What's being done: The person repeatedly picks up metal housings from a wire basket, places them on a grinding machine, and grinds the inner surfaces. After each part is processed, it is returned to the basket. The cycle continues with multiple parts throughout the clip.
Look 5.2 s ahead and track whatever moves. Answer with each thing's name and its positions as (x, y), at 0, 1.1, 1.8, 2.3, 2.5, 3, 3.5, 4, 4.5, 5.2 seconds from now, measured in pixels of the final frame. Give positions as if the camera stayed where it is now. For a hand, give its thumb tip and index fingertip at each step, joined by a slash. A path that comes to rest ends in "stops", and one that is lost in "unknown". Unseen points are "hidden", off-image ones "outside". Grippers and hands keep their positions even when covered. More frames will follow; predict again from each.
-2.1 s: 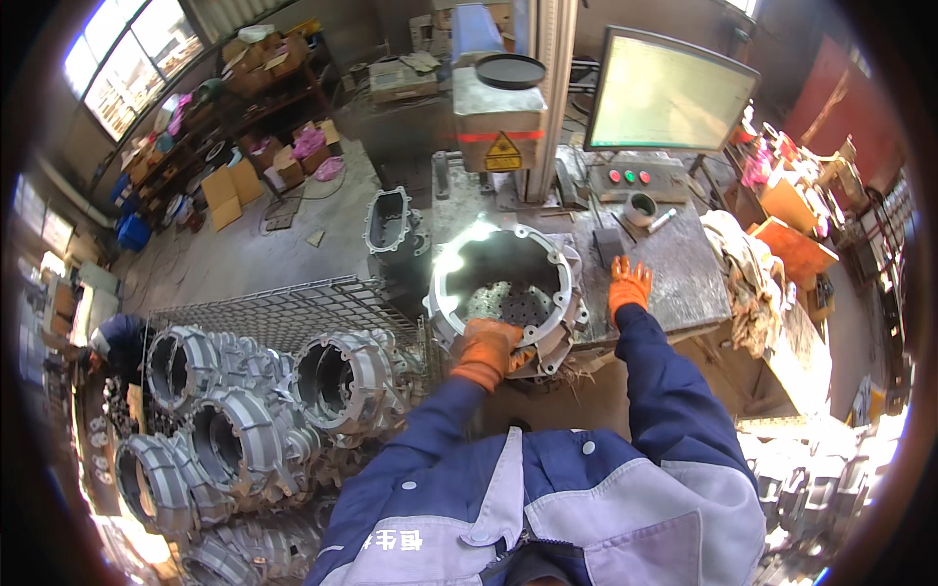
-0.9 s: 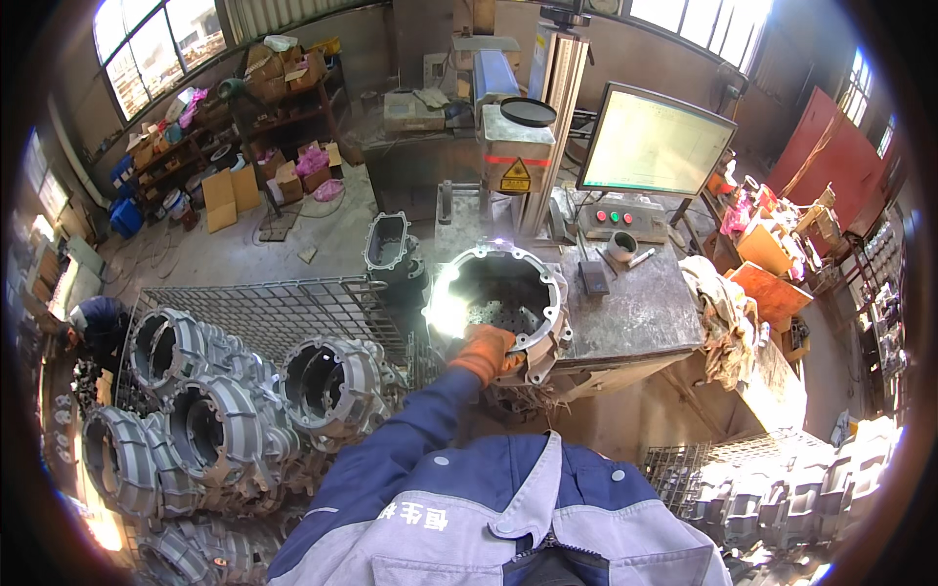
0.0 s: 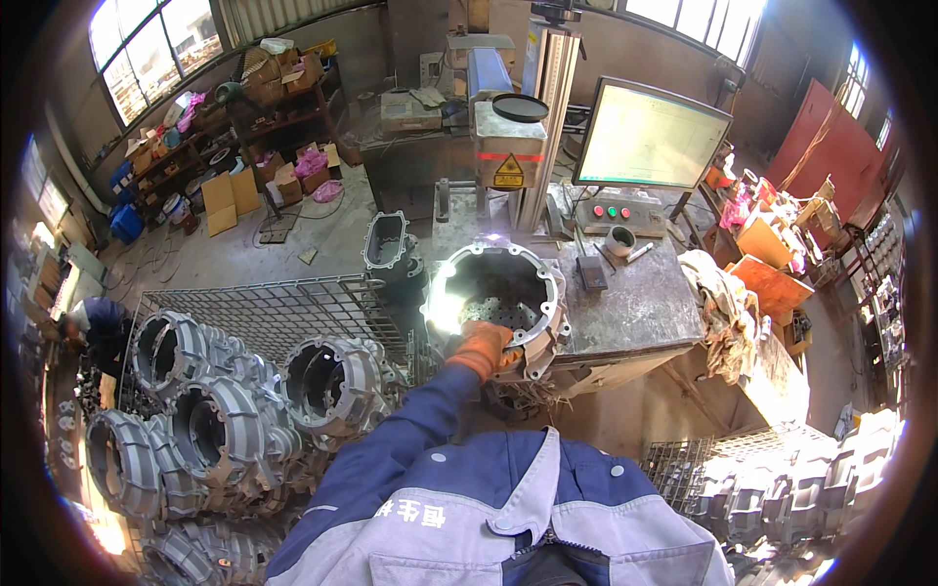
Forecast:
round silver metal housing: (495, 308) (495, 306) (493, 307) (495, 309) (506, 308) (679, 400) (834, 522) hidden hidden hidden
left hand: (519, 353)/(502, 344) (515, 354)/(500, 344) (527, 360)/(510, 332) (539, 357)/(522, 350) (548, 365)/(528, 357) (657, 478)/(650, 458) (782, 584)/(794, 567) unknown

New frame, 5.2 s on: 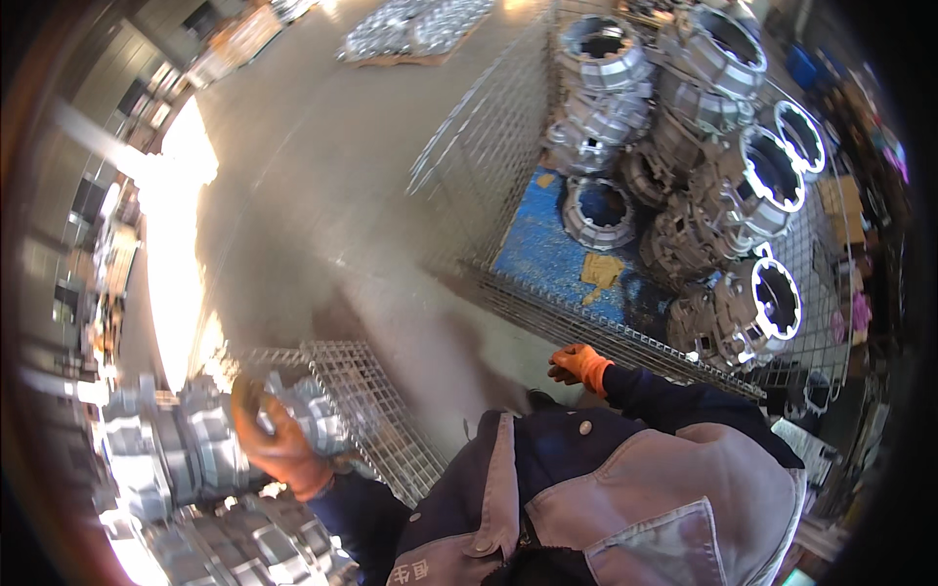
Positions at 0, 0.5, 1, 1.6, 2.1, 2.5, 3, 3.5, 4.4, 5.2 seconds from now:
round silver metal housing: (598, 214) (598, 214) (598, 214) (595, 221) (591, 224) (673, 222) (765, 420) (768, 483) (771, 480) (764, 477)
left hand: (260, 397)/(242, 382) (447, 135)/(425, 120) (434, 135)/(435, 127) (429, 134)/(430, 125) (441, 137)/(435, 121) (560, 224)/(563, 186) (704, 382)/(698, 396) (741, 439)/(725, 461) (750, 487)/(766, 481) (742, 473)/(749, 472)
right hand: (552, 353)/(550, 361) (591, 312)/(590, 313) (606, 254)/(605, 250) (568, 240)/(577, 244) (609, 221)/(601, 225) (669, 261)/(670, 241) (783, 378)/(778, 396) (798, 432)/(791, 445) (708, 502)/(701, 487) (700, 494)/(701, 486)

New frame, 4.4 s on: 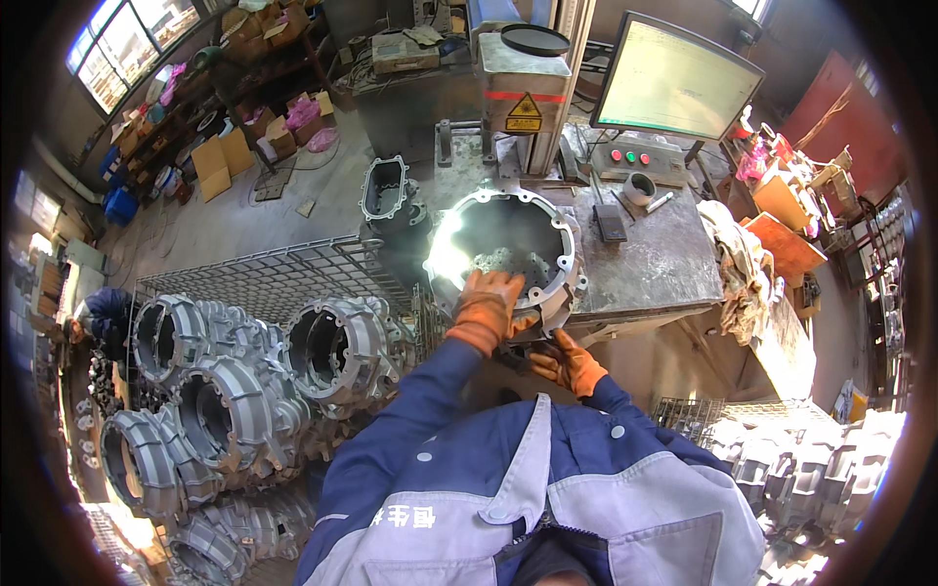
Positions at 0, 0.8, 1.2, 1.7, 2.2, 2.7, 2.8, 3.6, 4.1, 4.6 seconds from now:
left hand: (527, 314)/(512, 286) (513, 321)/(508, 306) (519, 319)/(508, 306) (522, 320)/(507, 308) (526, 321)/(505, 313) (526, 321)/(510, 310) (527, 320)/(512, 309) (533, 316)/(514, 302) (527, 317)/(508, 305) (524, 321)/(503, 309)
right hand: (557, 332)/(543, 338) (549, 330)/(540, 329) (549, 331)/(541, 330) (552, 333)/(545, 334) (617, 247)/(617, 229) (612, 262)/(615, 244) (606, 292)/(610, 281) (561, 383)/(567, 383) (551, 323)/(536, 329) (541, 336)/(536, 340)

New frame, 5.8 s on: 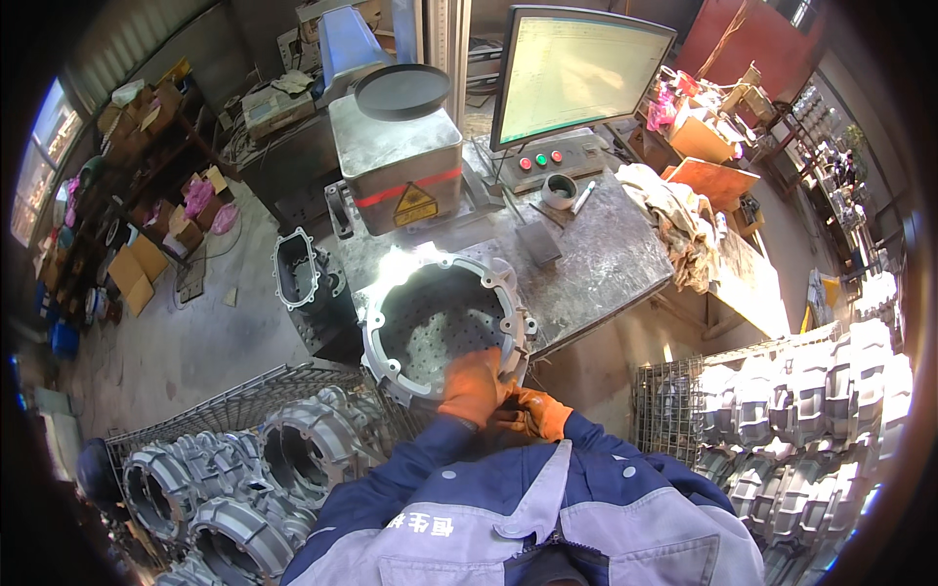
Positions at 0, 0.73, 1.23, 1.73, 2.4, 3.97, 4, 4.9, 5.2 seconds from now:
round silver metal housing: (447, 331) (520, 317) (754, 473) hidden hidden hidden hidden hidden hidden
left hand: (512, 375)/(493, 365) (572, 392)/(547, 385) (709, 559)/(713, 544) unknown
right hand: (515, 398)/(500, 393) (532, 398)/(521, 395) (667, 534)/(676, 516) outside unknown

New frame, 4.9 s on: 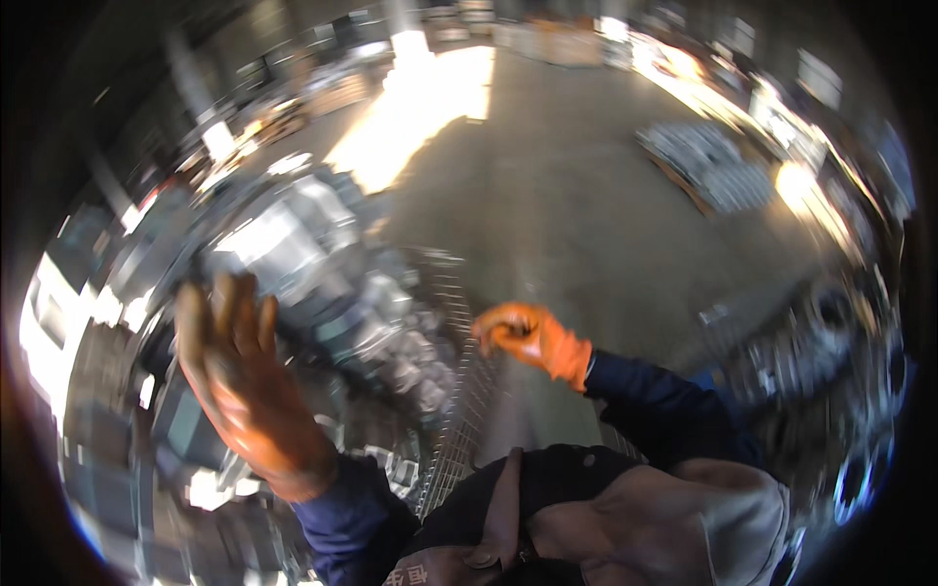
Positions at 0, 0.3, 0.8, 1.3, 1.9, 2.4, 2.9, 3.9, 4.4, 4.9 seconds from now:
round silver metal housing: hidden (886, 371) (886, 371) (886, 371) (888, 369) (887, 394) (886, 415) outside outside hidden
left hand: (220, 386)/(210, 305) (547, 382)/(550, 371) (725, 378)/(733, 365) (748, 307)/(741, 286) (735, 302)/(731, 291) (727, 299)/(722, 289) (750, 311)/(761, 286) outside outside unknown
right hand: (498, 336)/(481, 332) (641, 466)/(634, 471) (683, 494)/(673, 503) (767, 450)/(763, 447) (879, 346)/(889, 356) unknown

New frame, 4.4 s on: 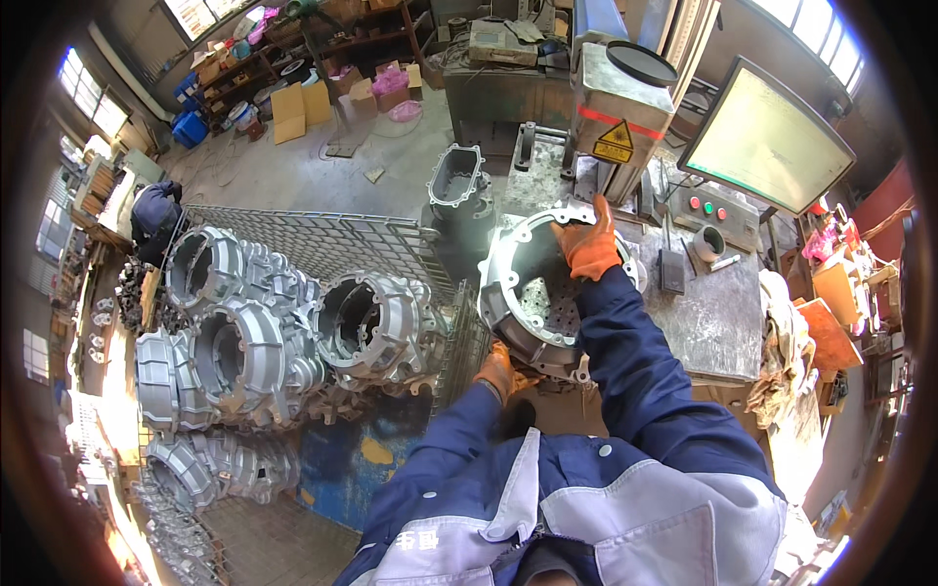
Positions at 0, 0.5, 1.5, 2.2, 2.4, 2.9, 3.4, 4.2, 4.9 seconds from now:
left hand: (497, 329)/(529, 341) (510, 320)/(486, 293) (546, 342)/(550, 328) (568, 347)/(551, 329) stops
right hand: (587, 197)/(579, 204) (645, 302)/(628, 304) (576, 361)/(565, 358) (579, 360)/(568, 361) (580, 361)/(570, 360) (579, 360)/(569, 359) (593, 366)/(589, 370) (661, 312)/(672, 290) (587, 336)/(597, 316)

